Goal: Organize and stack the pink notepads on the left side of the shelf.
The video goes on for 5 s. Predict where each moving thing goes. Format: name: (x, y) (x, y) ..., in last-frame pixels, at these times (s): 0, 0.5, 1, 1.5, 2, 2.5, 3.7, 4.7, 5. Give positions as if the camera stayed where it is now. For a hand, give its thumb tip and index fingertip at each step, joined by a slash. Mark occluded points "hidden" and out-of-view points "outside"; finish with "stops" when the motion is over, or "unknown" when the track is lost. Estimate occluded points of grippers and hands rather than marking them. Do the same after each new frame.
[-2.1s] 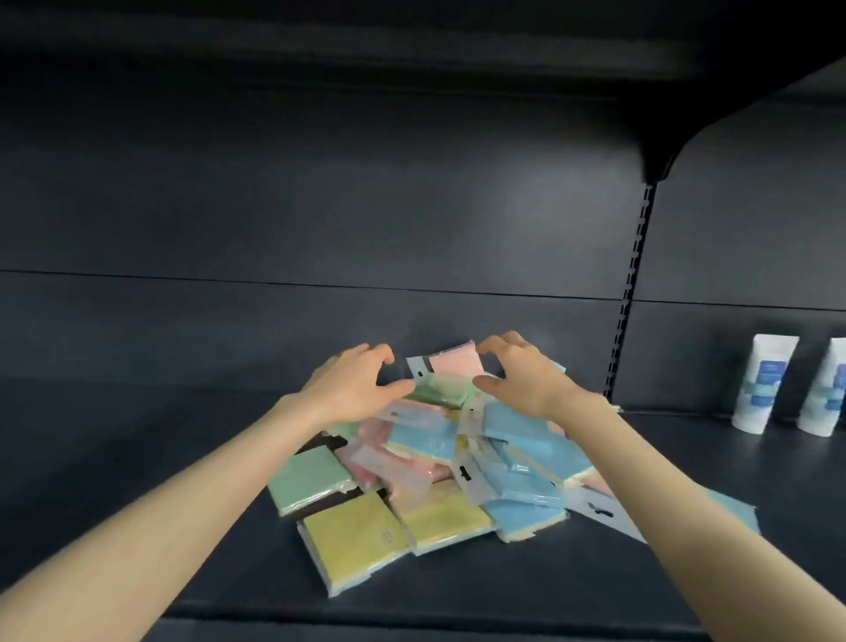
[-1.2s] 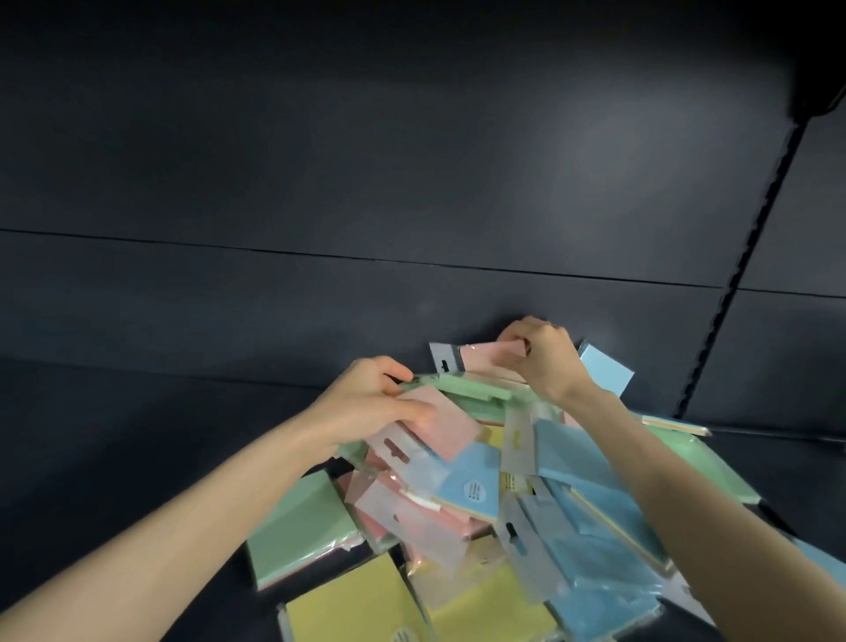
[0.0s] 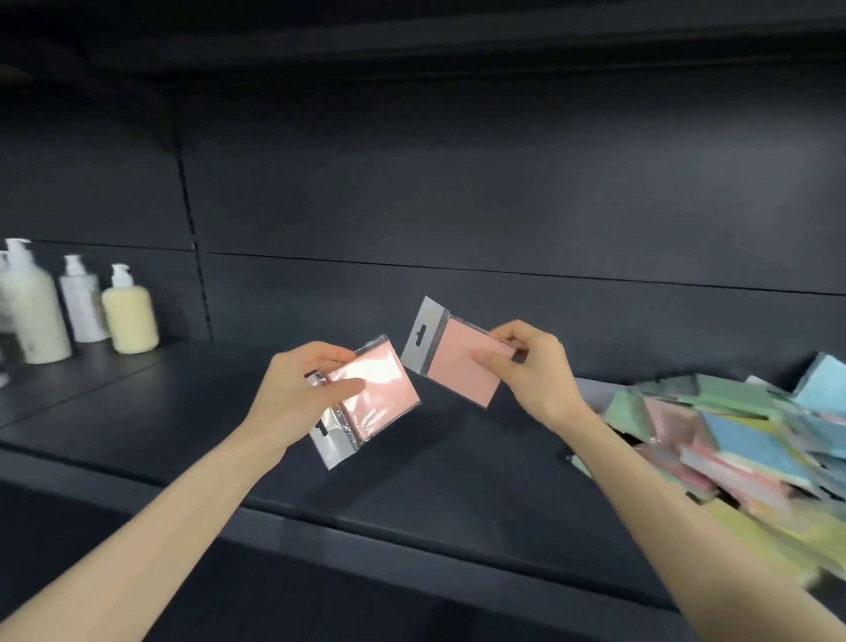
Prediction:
pink notepad pack with hang tab: (460, 356) (346, 323) (277, 311) (252, 329) (213, 348) (204, 371) stops
pink notepad pack with hang tab: (370, 396) (270, 341) (211, 331) (234, 357) (203, 361) (234, 354) stops
left hand: (361, 383)/(360, 357) (264, 331)/(262, 311) (209, 323)/(206, 307) (222, 345)/(229, 338) (193, 337)/(203, 331) (184, 350)/(203, 334) (538, 438)/(562, 403) (782, 428)/(765, 400) (823, 432)/(772, 401)
right hand: (476, 349)/(483, 345) (359, 314)/(364, 314) (286, 304)/(291, 302) (266, 323)/(269, 320) (223, 338)/(232, 334) (224, 351)/(248, 336) (632, 486)/(658, 441) (844, 437)/outside outside

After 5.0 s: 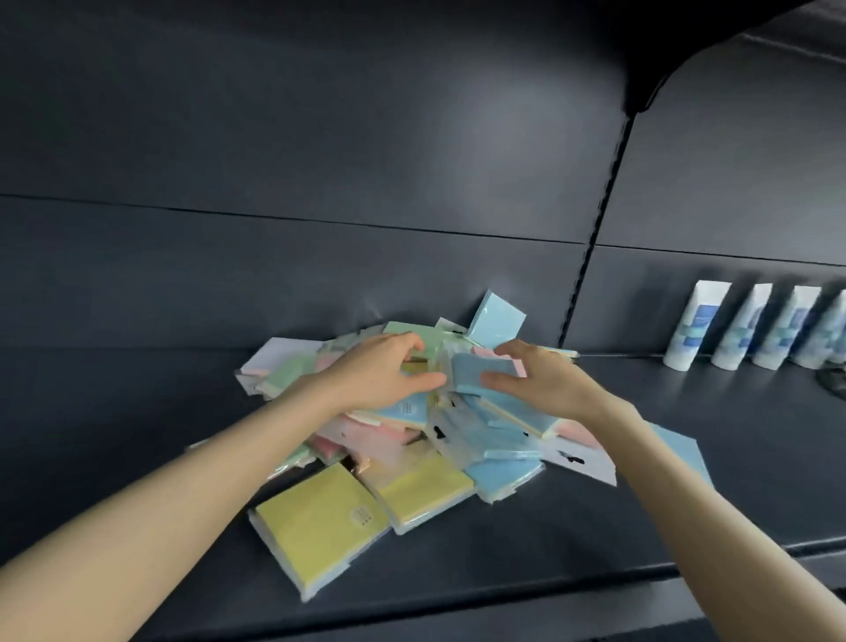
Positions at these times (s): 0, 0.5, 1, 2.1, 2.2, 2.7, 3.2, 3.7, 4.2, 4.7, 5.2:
blue notepad pack with hang tab: (478, 373) (479, 367) (446, 337) outside outside outside outside outside outside outside outside
blue notepad with round sticker: (522, 412) (522, 412) (522, 415) (72, 414) outside outside outside outside (52, 370) stops
left hand: (445, 372)/(426, 345) (481, 378)/(452, 340) (446, 348)/(443, 336) outside outside outside outside outside outside outside (16, 355)/(52, 290)
right hand: (480, 373)/(492, 347) (478, 374)/(488, 338) (493, 399)/(496, 353) (28, 350)/(48, 350) outside outside outside outside (40, 338)/(47, 348) (14, 308)/(52, 285) (207, 378)/(241, 330)

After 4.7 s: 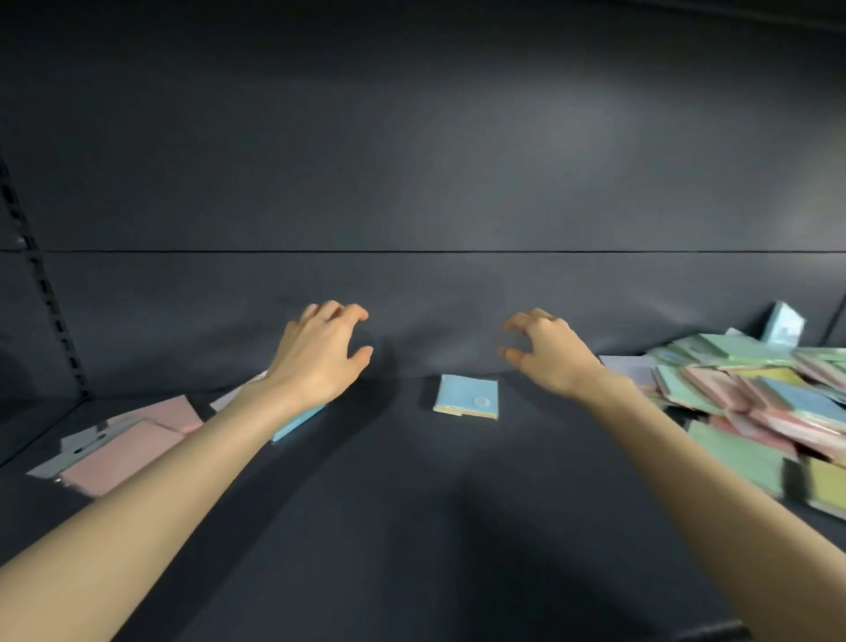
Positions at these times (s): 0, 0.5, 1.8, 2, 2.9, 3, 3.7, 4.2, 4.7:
blue notepad with round sticker: hidden hidden (825, 407) (845, 406) outside (823, 434) (507, 445) (490, 418) (487, 427)
blue notepad pack with white back: hidden hidden outside outside outside outside (617, 407) (555, 368) (442, 358)
left hand: (372, 337)/(364, 304) (717, 381)/(696, 329) outside/(790, 376) outside/(809, 376) outside/(816, 366) (808, 416)/(775, 385) (484, 420)/(480, 395) (481, 401)/(468, 375) (416, 345)/(397, 316)
right hand: (501, 345)/(501, 324) (802, 391)/(787, 351) outside outside outside outside (609, 353)/(609, 375) (543, 329)/(550, 345) (435, 318)/(441, 337)

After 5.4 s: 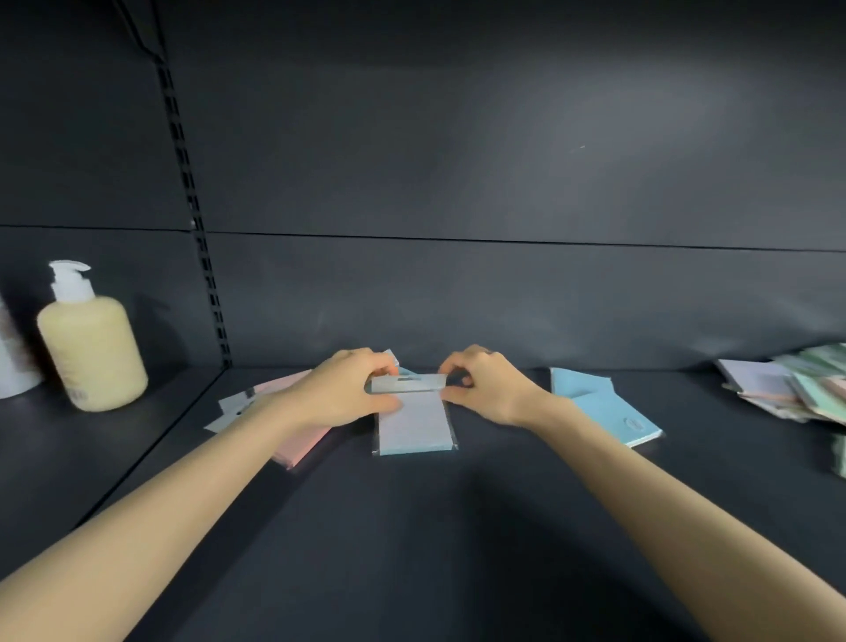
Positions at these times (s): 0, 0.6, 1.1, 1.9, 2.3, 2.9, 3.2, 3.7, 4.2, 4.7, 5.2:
pink notepad pack with hang tab: outside outside outside outside outside outside outside (746, 633) (390, 529) (246, 409) (201, 447)
pink notepad pack with hang tab: outside outside outside outside outside outside outside (788, 506) (497, 429) (340, 359) (289, 382)
left hand: (401, 401)/(397, 383) (664, 367)/(664, 316) outside outside outside outside outside (699, 587)/(657, 527) (330, 469)/(334, 452) (228, 369)/(225, 356) (223, 386)/(232, 397)
right hand: (439, 388)/(438, 375) (730, 368)/(728, 328) outside outside outside outside outside (811, 504)/(779, 448) (509, 408)/(511, 377) (347, 339)/(351, 312) (294, 366)/(305, 348)

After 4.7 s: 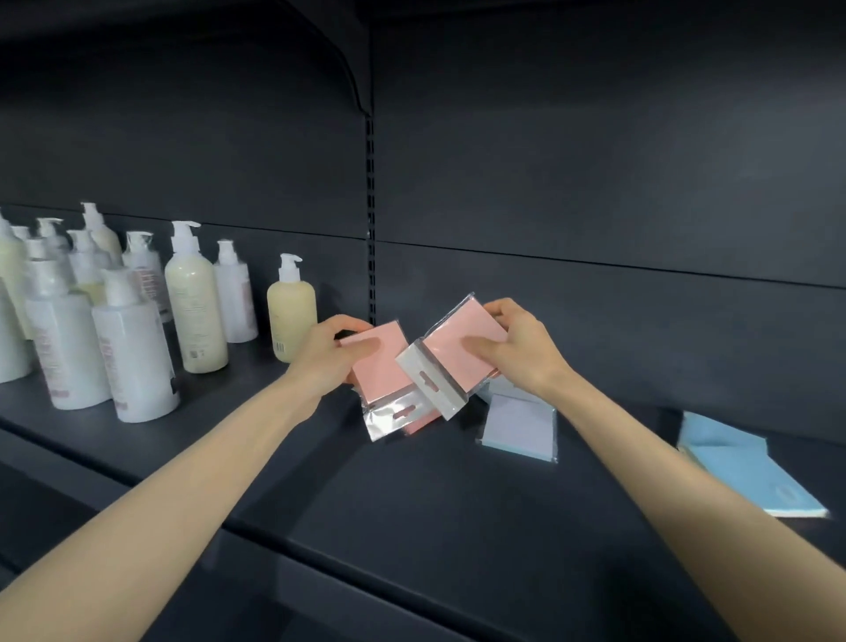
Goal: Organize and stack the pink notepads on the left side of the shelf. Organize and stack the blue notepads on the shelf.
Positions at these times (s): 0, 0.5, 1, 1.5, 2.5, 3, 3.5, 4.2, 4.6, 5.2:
pink notepad pack with hang tab: (383, 372) (343, 394) (330, 406) (345, 416) hidden hidden hidden hidden hidden hidden
pink notepad pack with hang tab: (459, 351) (416, 365) (409, 385) (424, 385) (424, 385) (424, 385) (424, 385) (424, 385) (424, 385) hidden
left hand: (375, 342)/(375, 332) (368, 357)/(373, 368) (376, 385)/(382, 363) (495, 349)/(511, 295) outside outside outside outside outside outside/(834, 417)
right hand: (467, 335)/(475, 313) (421, 353)/(433, 340) (414, 377)/(435, 362) (574, 356)/(600, 317) outside outside outside outside outside outside

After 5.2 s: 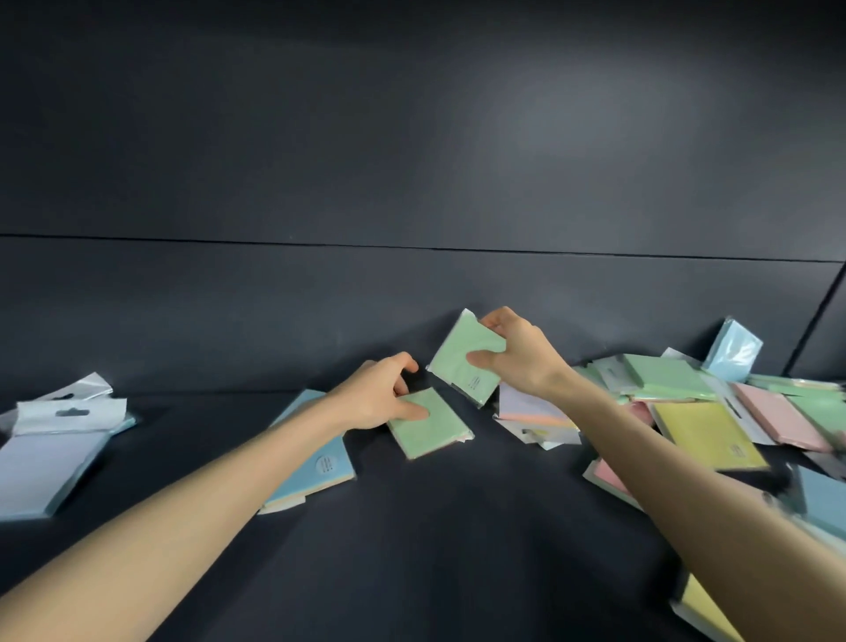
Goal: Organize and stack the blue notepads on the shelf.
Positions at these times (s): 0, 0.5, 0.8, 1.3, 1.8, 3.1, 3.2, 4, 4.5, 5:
green notepad in clear wrap: (468, 357) (423, 404) stops
lavender notepad pack with hang tab: (531, 406) (531, 406) (531, 406) (531, 406) (573, 414) (605, 450) (604, 448) (380, 430) outside outside
green notepad pack with hang tab: (665, 376) (665, 376) (665, 376) (665, 376) (645, 388) (695, 414) (691, 412) (535, 393) (92, 522) (41, 422)
left hand: (429, 410)/(415, 366) (405, 408)/(399, 371) (449, 397)/(445, 366) (598, 426)/(553, 378) (643, 425)/(581, 396) (660, 476)/(594, 416) (656, 474)/(588, 406) (403, 436)/(381, 404) outside outside
right hand: (471, 349)/(482, 324) (418, 394)/(418, 367) (490, 394)/(487, 366) (615, 401)/(607, 367) (652, 411)/(639, 372) (698, 438)/(684, 377) (695, 444)/(691, 366) (540, 381)/(549, 312) (76, 498)/(125, 383) (14, 407)/(60, 336)

